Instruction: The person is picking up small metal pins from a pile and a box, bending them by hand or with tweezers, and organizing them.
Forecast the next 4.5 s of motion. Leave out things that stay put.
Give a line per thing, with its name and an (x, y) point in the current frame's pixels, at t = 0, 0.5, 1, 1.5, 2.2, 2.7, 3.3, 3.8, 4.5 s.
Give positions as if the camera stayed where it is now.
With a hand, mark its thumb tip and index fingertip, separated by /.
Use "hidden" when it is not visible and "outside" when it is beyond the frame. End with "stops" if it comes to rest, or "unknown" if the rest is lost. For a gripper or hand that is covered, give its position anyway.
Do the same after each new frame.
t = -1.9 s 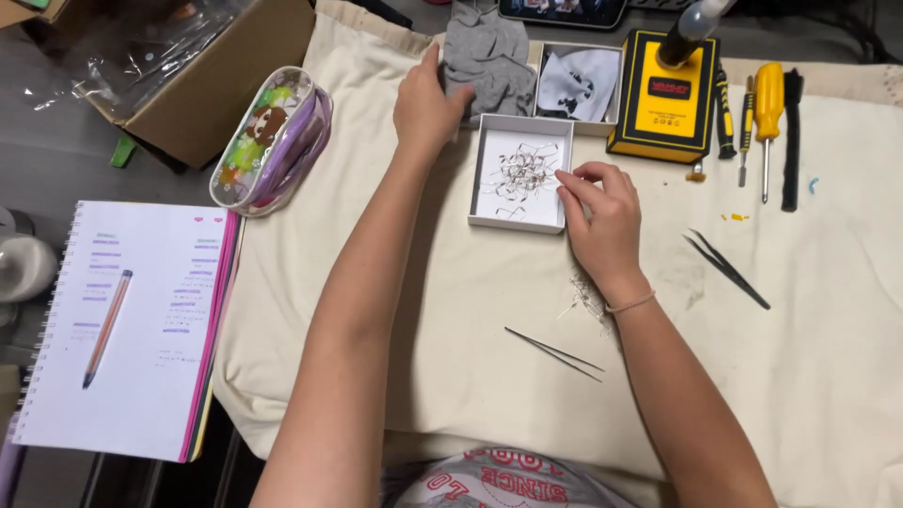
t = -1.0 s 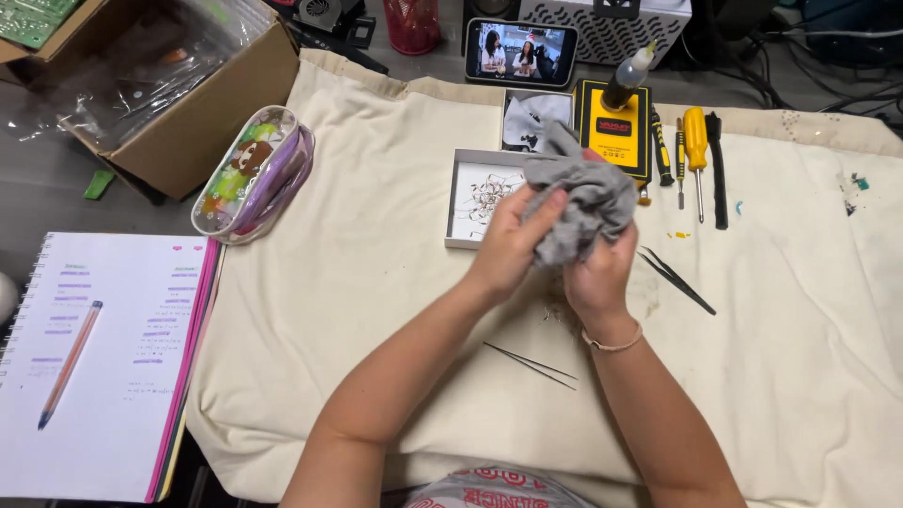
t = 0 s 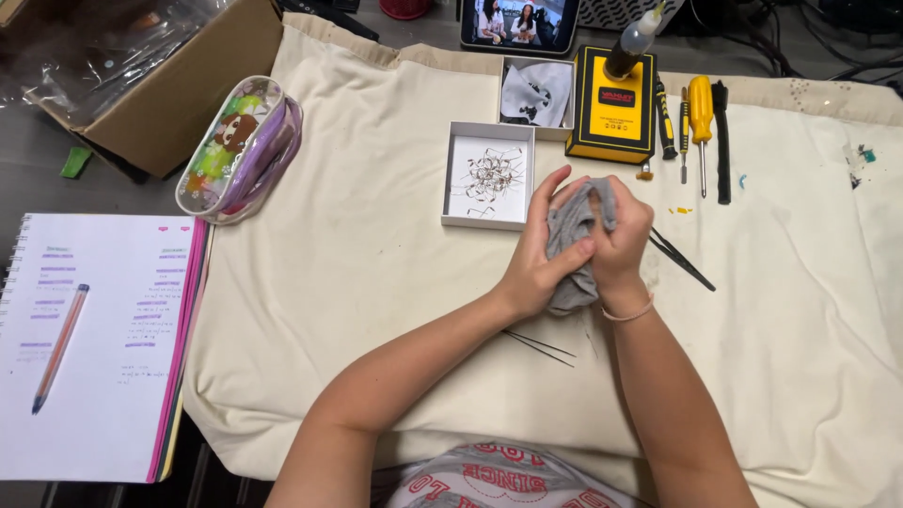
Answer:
gray cloth rag: (576, 240) (580, 238) (413, 126) (398, 162) stops
straight black tweezers: (535, 343) (535, 343) (535, 343) (535, 343) (538, 261) (537, 263) (546, 271) (557, 285) (561, 284)
small metal pin: hidden hidden hidden hidden (572, 245) (560, 244) (565, 256) (576, 271) (579, 272)
left hand: (594, 241)/(565, 167) (571, 231)/(577, 233) (377, 121)/(375, 153) (547, 331)/(553, 296) (536, 269)/(550, 265) (540, 264)/(552, 270) (544, 274)/(554, 288) (555, 287)/(567, 299) (559, 288)/(572, 299)
right hand: (586, 194)/(588, 214) (606, 194)/(597, 223) (586, 222)/(586, 213) (587, 250)/(593, 248) (584, 241)/(577, 240) (570, 249)/(564, 244) (591, 244)/(562, 241) (584, 277)/(561, 262) (586, 281)/(564, 259)

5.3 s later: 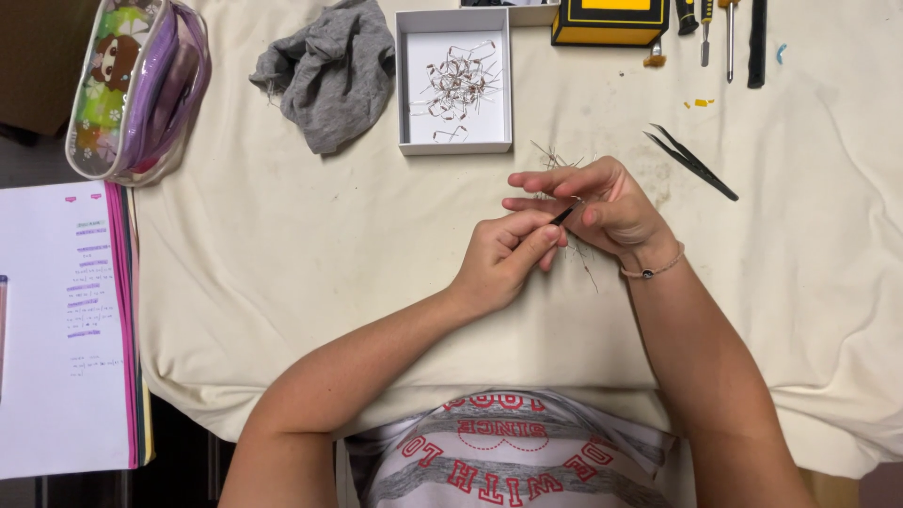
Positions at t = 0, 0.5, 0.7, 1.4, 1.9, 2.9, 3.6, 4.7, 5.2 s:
straight black tweezers: (553, 222) (554, 215) (552, 213) (556, 214) (499, 158) (488, 176) (508, 194) (511, 202) (514, 200)
small metal pin: (576, 202) (573, 198) (570, 194) (570, 193) (518, 135) hidden hidden hidden hidden
small metal pin: hidden hidden hidden hidden hidden (539, 159) (554, 171) (553, 176) (554, 178)
left hand: (553, 227)/(566, 243) (553, 221)/(566, 241) (552, 220)/(566, 238) (553, 221)/(569, 230) (496, 168)/(512, 179) (494, 172)/(496, 154) (514, 196)/(529, 186) (517, 201)/(534, 202) (519, 202)/(533, 205)
right hand: (585, 223)/(562, 193) (575, 221)/(552, 200) (570, 224)/(544, 207) (566, 220)/(547, 212) (578, 160)/(577, 135) (560, 167)/(559, 165) (582, 157)/(578, 154) (562, 185)/(630, 126) (567, 183)/(596, 189)

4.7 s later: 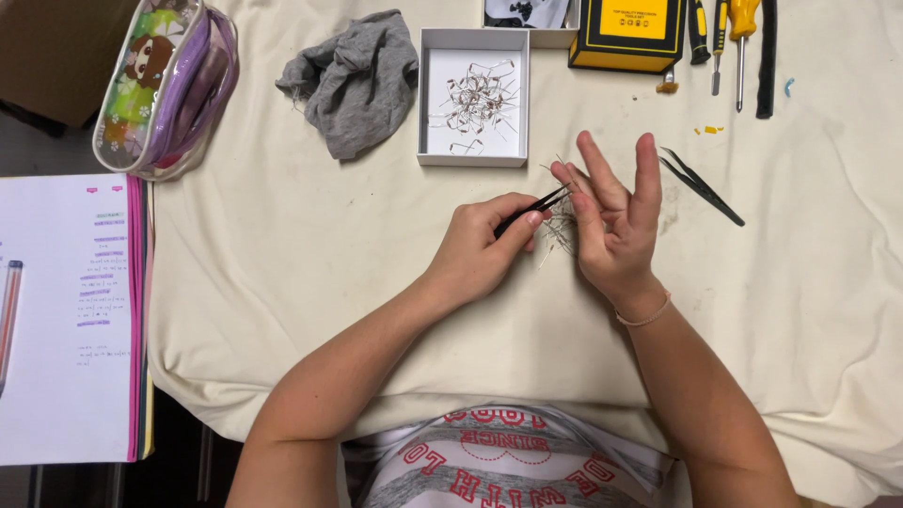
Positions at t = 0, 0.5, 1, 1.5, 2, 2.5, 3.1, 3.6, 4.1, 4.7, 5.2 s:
straight black tweezers: (528, 212) (531, 210) (526, 209) (528, 212) (526, 209) (529, 204) (545, 223) (553, 232) (559, 236) (564, 236) (537, 221)
small metal pin: (570, 189) (571, 191) (567, 184) (569, 188) (565, 185) (564, 182) (573, 209) (583, 217) (584, 224) (587, 224) (573, 201)
left hand: (533, 211)/(549, 213) (534, 212)/(548, 216) (530, 210)/(545, 214) (535, 213)/(548, 217) (530, 208)/(545, 213) (526, 205)/(541, 218) (540, 227)/(555, 248) (550, 233)/(560, 256) (559, 235)/(570, 260) (558, 238)/(569, 260) (548, 225)/(559, 228)
right hand: (577, 198)/(649, 144) (583, 197)/(616, 202) (578, 177)/(580, 164) (587, 181)/(578, 170) (570, 191)/(567, 184) (567, 197)/(566, 191) (591, 209)/(566, 193) (585, 233)/(565, 206) (580, 243)/(571, 210) (568, 250)/(569, 212) (577, 200)/(576, 191)

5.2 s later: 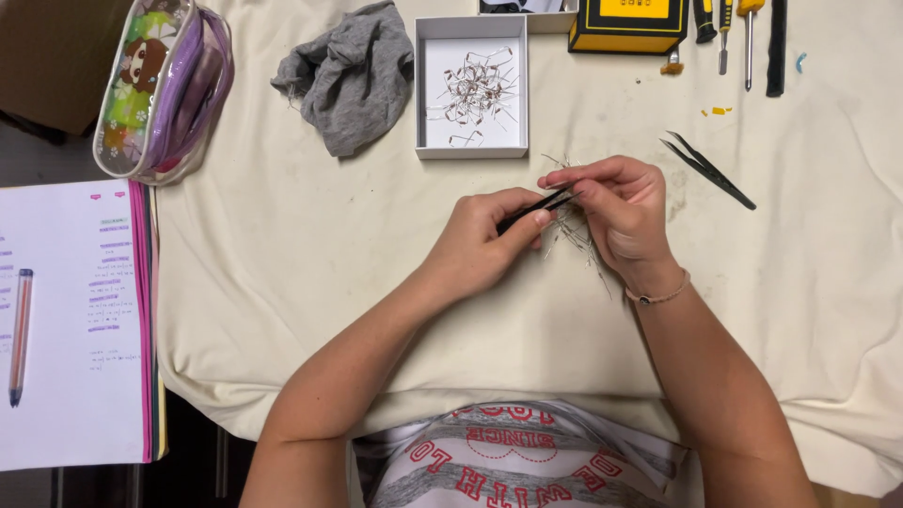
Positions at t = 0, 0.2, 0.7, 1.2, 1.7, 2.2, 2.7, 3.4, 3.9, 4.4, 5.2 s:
straight black tweezers: (533, 210) (499, 229) (500, 243) (500, 243) (500, 243) (500, 243) (500, 243) (500, 243) (500, 243) (500, 243) (492, 250)
small metal pin: (571, 189) (587, 171) (540, 196) (534, 205) (537, 194) (533, 192) (540, 183) (536, 187) (524, 187) hidden hidden
left hand: (545, 214)/(557, 217) (507, 234)/(511, 223) (523, 201)/(532, 191) (531, 200)/(528, 196) (524, 193)/(528, 185) (522, 194)/(525, 188) (525, 192)/(529, 181) (521, 194)/(528, 184) (518, 193)/(521, 177) (453, 144)/(456, 122) (493, 264)/(502, 238)
right hand: (575, 187)/(574, 178) (590, 156)/(592, 150) (549, 195)/(551, 189) (545, 199)/(540, 203) (550, 191)/(544, 191) (540, 202)/(536, 204) (547, 193)/(551, 180) (546, 203)/(545, 196) (540, 200)/(539, 193) (522, 209)/(519, 208) (524, 113)/(518, 91)

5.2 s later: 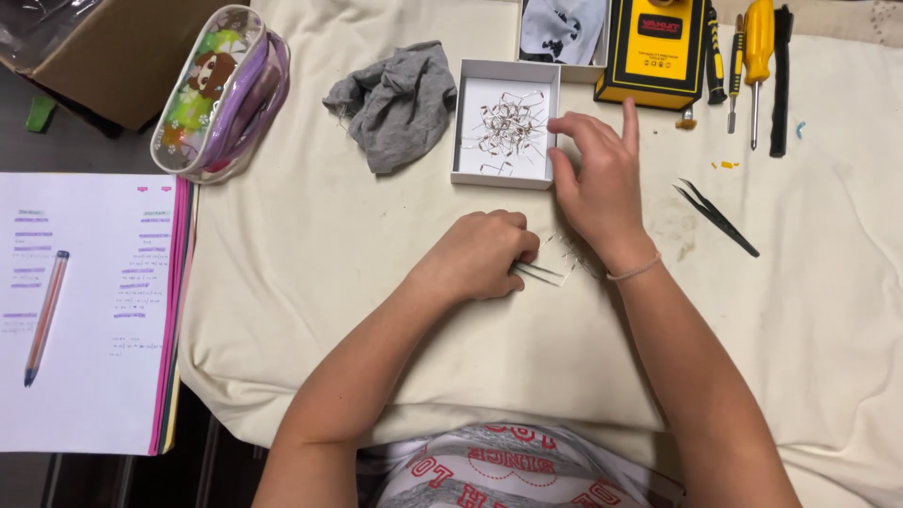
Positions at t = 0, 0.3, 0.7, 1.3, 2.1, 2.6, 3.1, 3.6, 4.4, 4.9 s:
straight black tweezers: (525, 268) (546, 250) (573, 222) (565, 232) (568, 232) (585, 245) (592, 247) (599, 250) (601, 248) (597, 241)
small metal pin: hidden hidden (585, 199) (594, 213) (593, 219) (604, 239) (611, 242) (617, 245) (617, 242) (619, 230)
left hand: (513, 286)/(523, 262) (545, 259)/(544, 249) (562, 235)/(579, 230) (560, 239)/(576, 224) (556, 238)/(569, 246) (571, 253)/(582, 271) (582, 256)/(591, 274) (584, 263)/(595, 280) (585, 263)/(598, 274) (582, 255)/(598, 264)
right hand: (553, 151)/(550, 131) (600, 229)/(604, 205) (609, 207)/(611, 207) (614, 213)/(609, 185) (602, 224)/(613, 202) (608, 245)/(593, 225) (611, 255)/(599, 228) (602, 272)/(600, 238) (609, 272)/(591, 248) (601, 258)/(580, 239)

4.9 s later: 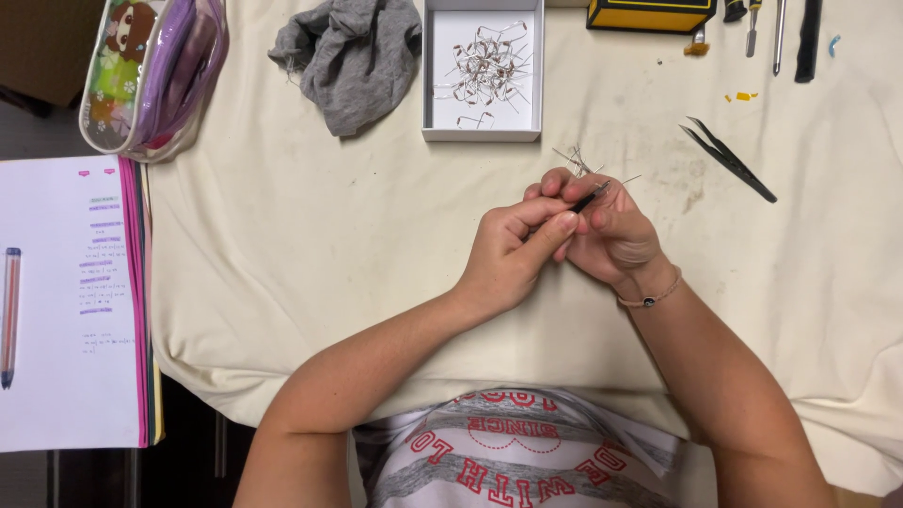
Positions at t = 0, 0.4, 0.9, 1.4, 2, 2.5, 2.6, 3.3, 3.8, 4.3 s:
straight black tweezers: (580, 205) (577, 200) (527, 145) (484, 97) (477, 90) (541, 178) (542, 197) (543, 191) (554, 188) (573, 208)
small metal pin: (612, 183) (612, 183) (544, 122) (505, 72) hidden hidden hidden hidden hidden hidden
small metal pin: hidden hidden hidden hidden hidden (616, 143) (608, 147) (586, 171) (587, 168) (600, 198)
left hand: (570, 215)/(589, 224) (566, 210)/(583, 214) (521, 158)/(537, 164) (476, 113)/(490, 122) (474, 102)/(465, 92) (549, 181)/(556, 167) (554, 199)/(564, 189) (548, 190)/(560, 190) (549, 191)/(561, 199) (569, 212)/(580, 224)
right hand: (593, 216)/(570, 196) (582, 210)/(567, 196) (609, 168)/(598, 146) (594, 178)/(593, 173) (617, 160)/(613, 155) (623, 152)/(622, 147) (610, 159)/(607, 148) (590, 179)/(589, 170) (595, 176)/(594, 166) (616, 193)/(591, 188)

